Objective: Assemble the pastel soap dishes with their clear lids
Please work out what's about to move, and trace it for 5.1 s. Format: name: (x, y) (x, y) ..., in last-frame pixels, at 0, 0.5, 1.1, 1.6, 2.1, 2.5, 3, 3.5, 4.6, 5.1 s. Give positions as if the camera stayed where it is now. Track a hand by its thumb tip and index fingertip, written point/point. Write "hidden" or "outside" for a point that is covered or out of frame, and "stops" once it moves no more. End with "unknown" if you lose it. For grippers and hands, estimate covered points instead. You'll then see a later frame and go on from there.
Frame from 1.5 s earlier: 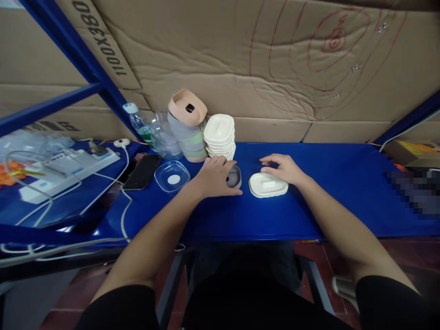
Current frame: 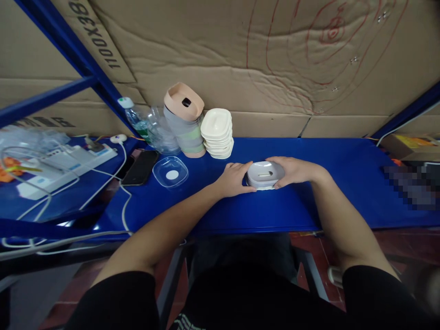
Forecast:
cream soap dish base: (265, 185) (251, 178) (252, 176) (250, 174) (250, 174) (253, 172) (257, 166) (256, 167) hidden hidden
grey slotted soap dish tray: (265, 173) (251, 171) (251, 171) (249, 171) (250, 171) (253, 168) (257, 164) (256, 164) (251, 171) (251, 171)
clear plastic lid: (170, 171) (170, 171) (170, 171) (170, 171) (171, 169) (217, 186) (219, 189) (216, 189) (252, 154) (251, 163)
left hand: (257, 191)/(253, 163) (243, 186)/(243, 160) (246, 187)/(242, 160) (242, 185)/(236, 160) (226, 173)/(209, 177) (238, 179)/(236, 169) (238, 176)/(232, 174) (241, 174)/(231, 176) (241, 163)/(238, 146) (241, 175)/(240, 155)
right hand: (275, 188)/(262, 162) (259, 187)/(253, 158) (256, 188)/(252, 157) (252, 186)/(252, 156) (255, 186)/(252, 156) (257, 184)/(256, 154) (259, 178)/(260, 151) (259, 178)/(259, 151) (261, 172)/(261, 138) (262, 177)/(260, 150)

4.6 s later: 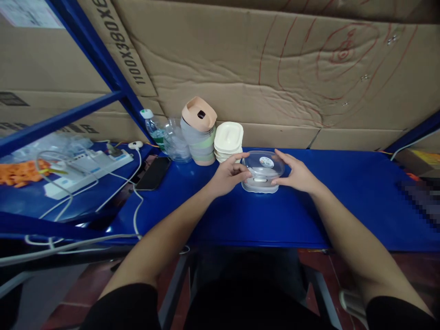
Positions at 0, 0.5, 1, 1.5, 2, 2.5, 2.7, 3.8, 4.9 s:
grey slotted soap dish tray: (260, 182) (260, 182) (261, 180) (261, 180) (261, 180) (262, 179) (264, 179) (351, 161) (353, 161)
clear plastic lid: (263, 165) (261, 174) (261, 177) (261, 176) (261, 176) (262, 177) (264, 177) (351, 159) (353, 158)
cream soap dish base: (228, 136) (228, 136) (228, 136) (228, 136) (228, 136) (228, 136) (228, 136) (228, 136) (266, 169)
left hand: (251, 174)/(249, 156) (250, 184)/(249, 165) (249, 188)/(250, 169) (249, 186)/(249, 168) (248, 186)/(248, 167) (247, 184)/(247, 165) (246, 182)/(250, 167) (246, 176)/(246, 164) (250, 186)/(252, 179)
right hand: (270, 182)/(271, 149) (271, 188)/(269, 160) (273, 191)/(267, 165) (274, 192)/(265, 165) (270, 192)/(265, 165) (267, 195)/(258, 167) (270, 194)/(262, 167) (329, 153)/(341, 146) (282, 162)/(280, 157)

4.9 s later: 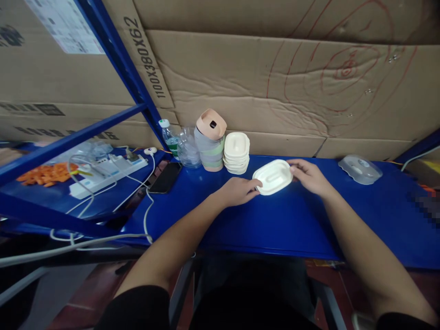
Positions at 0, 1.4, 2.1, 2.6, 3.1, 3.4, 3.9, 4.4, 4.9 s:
cream soap dish base: (273, 177) (269, 193) (271, 197) stops
pink slotted soap dish tray: (212, 124) (222, 110) (275, 174) (271, 182) (269, 189) (270, 190) (269, 190) stops
left hand: (257, 193)/(259, 186) (225, 140)/(211, 134) (252, 163)/(262, 179) (266, 195)/(264, 179) (261, 204)/(260, 190) (262, 203)/(257, 195) (253, 181)/(252, 168) (203, 143)/(189, 129) (200, 150)/(195, 132)
right hand: (289, 170)/(287, 165) (275, 186)/(285, 187) (278, 188)/(287, 151) (280, 200)/(274, 176) (283, 207)/(274, 184) (283, 207)/(274, 181) (282, 205)/(274, 181) (279, 203)/(274, 180) (278, 201)/(273, 180)

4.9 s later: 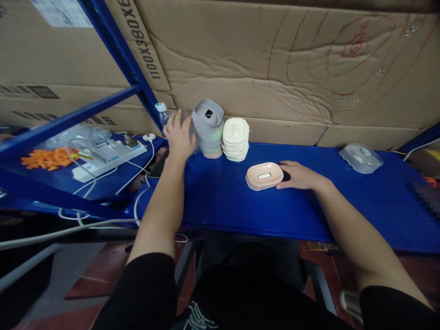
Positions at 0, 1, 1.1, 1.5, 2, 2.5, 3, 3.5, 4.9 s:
pink slotted soap dish tray: (265, 175) (264, 175) (264, 175) (264, 175) (264, 175) (264, 175) (264, 175) (264, 175) (310, 159)
clear plastic lid: (184, 125) (174, 115) (171, 107) (176, 87) (267, 162) (266, 168) (264, 171) (265, 171) (312, 155)
left hand: (198, 136)/(192, 116) (187, 121)/(171, 111) (180, 120)/(166, 111) (175, 117)/(173, 114) (251, 150)/(249, 167) (261, 186)/(257, 157) (257, 188)/(254, 167) (258, 189)/(252, 167) (255, 182)/(250, 172)
right hand: (275, 188)/(272, 168) (275, 187)/(272, 168) (275, 187)/(272, 168) (277, 185)/(274, 156) (273, 172)/(276, 139) (274, 182)/(272, 152) (275, 185)/(271, 159) (276, 184)/(273, 164) (304, 158)/(312, 152)

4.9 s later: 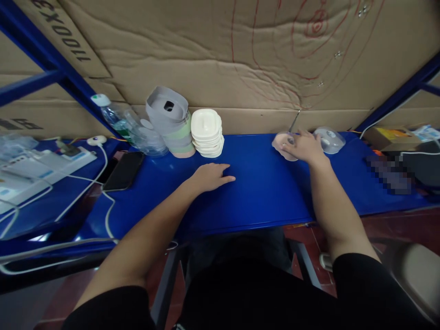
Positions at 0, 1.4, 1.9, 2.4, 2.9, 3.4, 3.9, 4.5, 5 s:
pink slotted soap dish tray: (285, 147) (318, 140) stops
clear plastic lid: (287, 143) (319, 137) stops
cream soap dish base: (206, 124) (203, 124) (204, 124) (239, 143) (238, 171) (227, 177) stops
grey slotted soap dish tray: (167, 105) (167, 105) (167, 105) (167, 105) (167, 105) (168, 106) (165, 98) (250, 150) (240, 161)
left hand: (235, 177)/(229, 166) (201, 141)/(198, 131) (204, 144)/(202, 136) (229, 165)/(228, 157) (229, 165)/(224, 160) (180, 129)/(162, 112) (173, 125)/(163, 121) (223, 148)/(229, 162) (221, 151)/(227, 149)
right hand: (280, 146)/(287, 140) (275, 147)/(277, 136) (268, 153)/(267, 144) (268, 153)/(267, 144) (268, 153)/(269, 144) (269, 153)/(268, 144) (253, 170)/(250, 155) (251, 167)/(274, 117) (247, 178)/(245, 141)

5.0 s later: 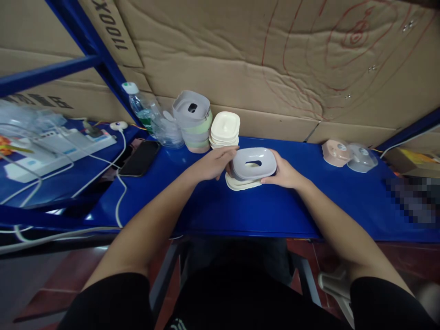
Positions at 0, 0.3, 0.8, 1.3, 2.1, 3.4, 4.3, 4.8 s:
grey slotted soap dish tray: (254, 164) (247, 173) (245, 174) (246, 173) (246, 174) (244, 176) (246, 174) (289, 152)
clear plastic lid: (166, 125) (166, 125) (166, 125) (165, 122) (124, 76) (249, 164) (247, 171) (290, 150)
left hand: (237, 152)/(242, 151) (235, 169)/(232, 173) (212, 131)/(210, 129) (184, 127)/(169, 112) (159, 107)/(125, 90) (239, 152)/(245, 152) (239, 159)/(234, 168) (242, 168)/(237, 162)
right hand: (259, 183)/(261, 145) (256, 191)/(251, 158) (258, 191)/(253, 156) (258, 191)/(252, 160) (258, 189)/(253, 159) (263, 177)/(258, 150) (255, 187)/(251, 161) (287, 163)/(293, 146)

